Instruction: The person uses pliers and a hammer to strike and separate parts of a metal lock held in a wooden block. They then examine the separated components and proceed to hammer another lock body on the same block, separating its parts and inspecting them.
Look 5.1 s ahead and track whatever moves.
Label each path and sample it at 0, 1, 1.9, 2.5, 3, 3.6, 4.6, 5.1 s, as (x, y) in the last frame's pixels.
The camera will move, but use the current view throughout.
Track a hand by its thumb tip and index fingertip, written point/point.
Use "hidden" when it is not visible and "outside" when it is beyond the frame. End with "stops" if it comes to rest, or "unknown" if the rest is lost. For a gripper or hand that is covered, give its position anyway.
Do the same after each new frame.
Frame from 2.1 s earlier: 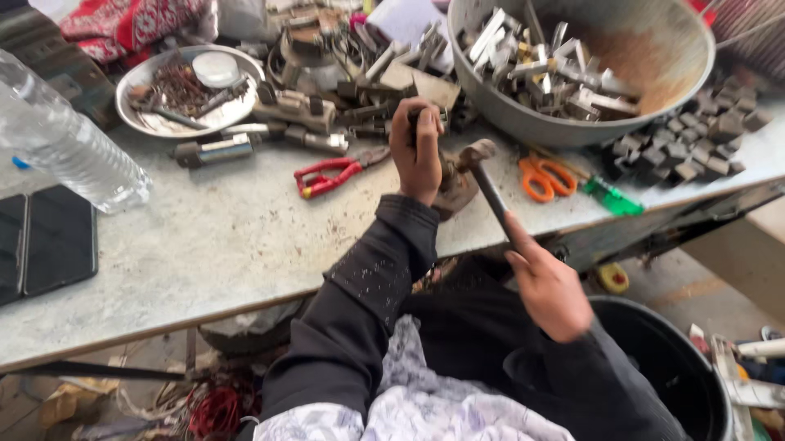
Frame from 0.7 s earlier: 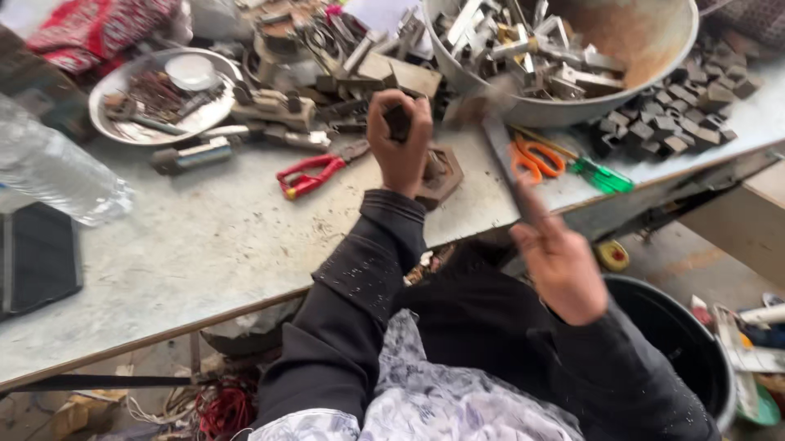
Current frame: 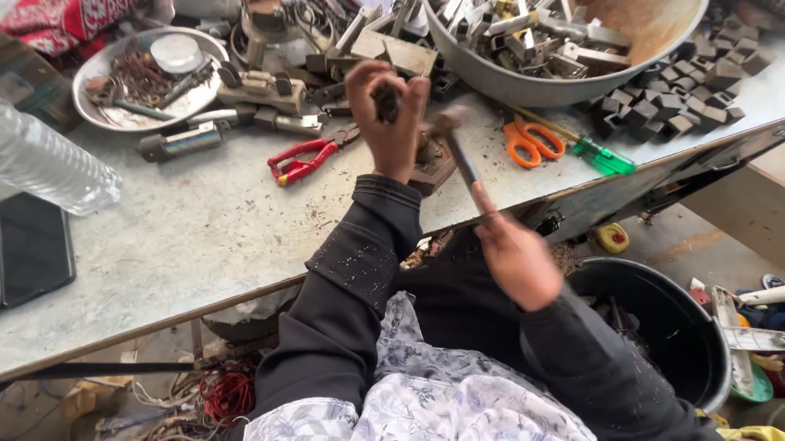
dark-handled hammer: (466, 169) (489, 165) (493, 152) (589, 282) stops
long brass-coloured lock handle: (402, 120) (392, 128) (384, 123) (397, 133) (400, 126) (450, 110) (462, 185) (483, 382)
small dark square lock collar: (424, 151) (423, 162) (420, 157) (435, 167) (436, 164) (484, 146) (482, 184) (532, 397)
left hand: (417, 78)/(384, 67) (396, 86)/(378, 76) (375, 76)/(361, 72) (376, 81)/(370, 74) (361, 75)/(367, 81) (469, 112)/(449, 99) (490, 152)/(459, 169) (512, 412)/(474, 383)
right hand: (514, 227)/(508, 184) (501, 221)/(501, 179) (496, 210)/(502, 163) (441, 184)/(454, 143) (434, 180)/(447, 161) (474, 157)/(490, 144) (475, 202)/(477, 177) (509, 408)/(526, 395)

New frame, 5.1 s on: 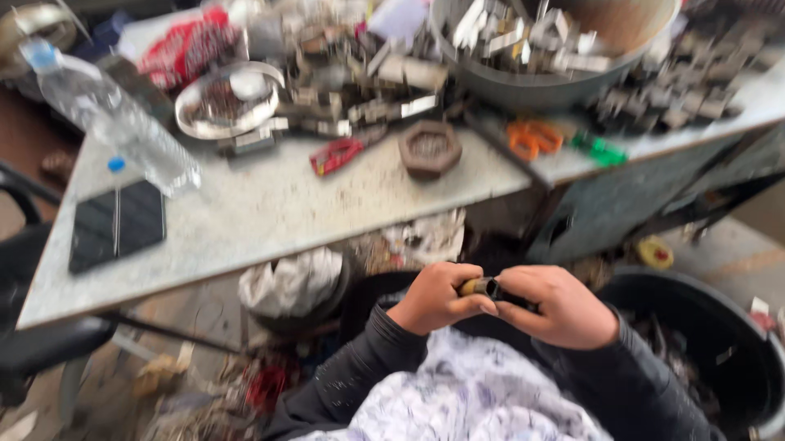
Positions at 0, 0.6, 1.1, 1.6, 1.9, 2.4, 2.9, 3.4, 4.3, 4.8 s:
long brass-coloured lock handle: (473, 288) (495, 337) (505, 360) (536, 366) (547, 351) (502, 362) (487, 332) (504, 316) (501, 297) (502, 285)
small dark square lock collar: (515, 298) (568, 321) (546, 346) (559, 361) (587, 303) (545, 325) (517, 298) (547, 291) (552, 301) hidden
left hand: (494, 309)/(468, 294) (475, 287)/(514, 343) (510, 347)/(535, 326) (562, 404)/(539, 355) (556, 376)/(547, 345) (514, 328)/(529, 321) (516, 320)/(512, 300) (510, 303)/(525, 297) (515, 317)/(504, 293) (503, 298)/(510, 275)
right hand: (492, 306)/(510, 296) (531, 322)/(527, 289) (515, 341)/(519, 313) (540, 336)/(539, 324) (579, 296)/(560, 288) (516, 323)/(517, 297) (498, 285)/(492, 271) (540, 277)/(524, 268) (515, 302)/(526, 285) (783, 259)/(768, 255)

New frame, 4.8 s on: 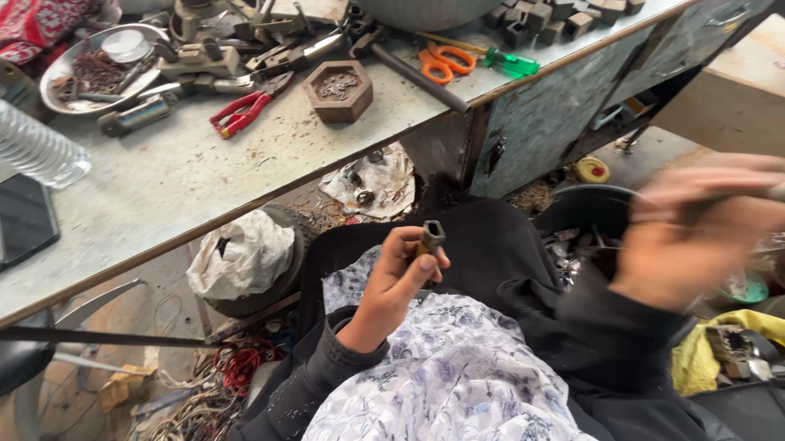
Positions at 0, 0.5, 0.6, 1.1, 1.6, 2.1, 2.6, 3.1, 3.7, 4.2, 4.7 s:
long brass-coloured lock handle: (428, 249) (426, 247) (419, 246) (425, 279) (445, 264) (426, 248) (387, 229) (390, 238) (394, 247) (396, 250) (390, 247)
orange-handled scissors: (438, 58) (438, 58) (438, 58) (438, 58) (438, 58) (438, 58) (480, 80) (513, 119) (493, 185) (457, 214) (457, 220)
left hand: (430, 260)/(435, 239) (425, 255)/(433, 233) (414, 250)/(432, 230) (415, 265)/(439, 266) (443, 268)/(468, 265) (415, 251)/(444, 248) (377, 228)/(400, 221) (378, 236)/(410, 229) (379, 249)/(413, 236) (385, 256)/(398, 223) (393, 254)/(398, 226)
right hand: (637, 182)/(628, 182) (713, 1)/outside (580, 95)/(608, 68) (428, 252)/(416, 231) (466, 223)/(442, 211) (473, 95)/(471, 79) (502, 94)/(519, 84) (530, 151)/(540, 129) (507, 230)/(536, 192) (473, 257)/(495, 192) (472, 235)/(496, 223)

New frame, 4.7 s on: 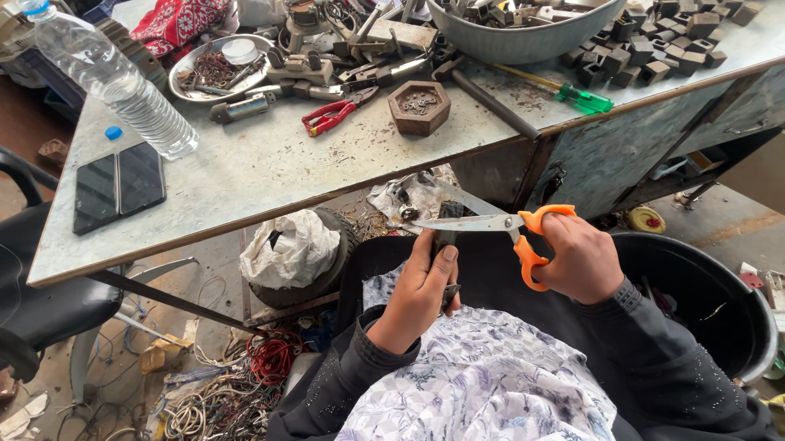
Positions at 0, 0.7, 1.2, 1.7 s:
long brass-coloured lock handle: (445, 245) (452, 248) (444, 243) (466, 253)
orange-handled scissors: (515, 223) (520, 225) (513, 243) (540, 229)
left hand: (448, 251)/(453, 228) (454, 255)/(458, 231) (456, 254)/(460, 230) (474, 264)/(484, 241)
right hand: (521, 247)/(547, 237) (511, 241)/(544, 206) (506, 266)/(512, 224) (507, 280)/(539, 212)

